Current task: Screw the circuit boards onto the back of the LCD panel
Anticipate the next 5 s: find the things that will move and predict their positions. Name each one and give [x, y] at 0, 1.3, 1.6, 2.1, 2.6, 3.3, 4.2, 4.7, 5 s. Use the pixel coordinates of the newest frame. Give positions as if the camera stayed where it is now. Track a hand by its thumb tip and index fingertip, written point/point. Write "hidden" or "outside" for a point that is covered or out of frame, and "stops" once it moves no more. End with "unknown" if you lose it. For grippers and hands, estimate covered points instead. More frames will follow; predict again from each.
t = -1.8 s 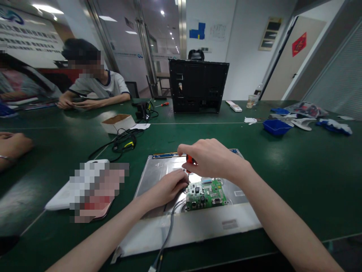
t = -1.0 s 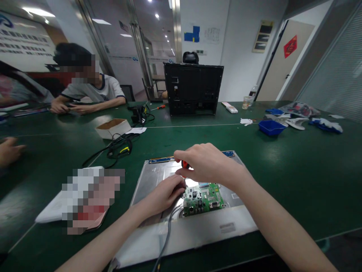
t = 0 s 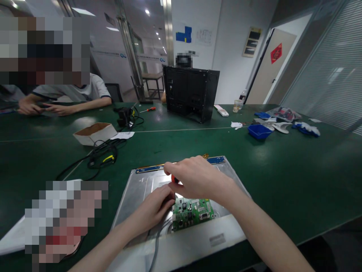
right hand: [172, 183]/[170, 176] [174, 185]/[170, 178] [176, 183]/[172, 177] [167, 187]/[174, 180] [166, 187]/[169, 178] [172, 185]/[169, 177] stops

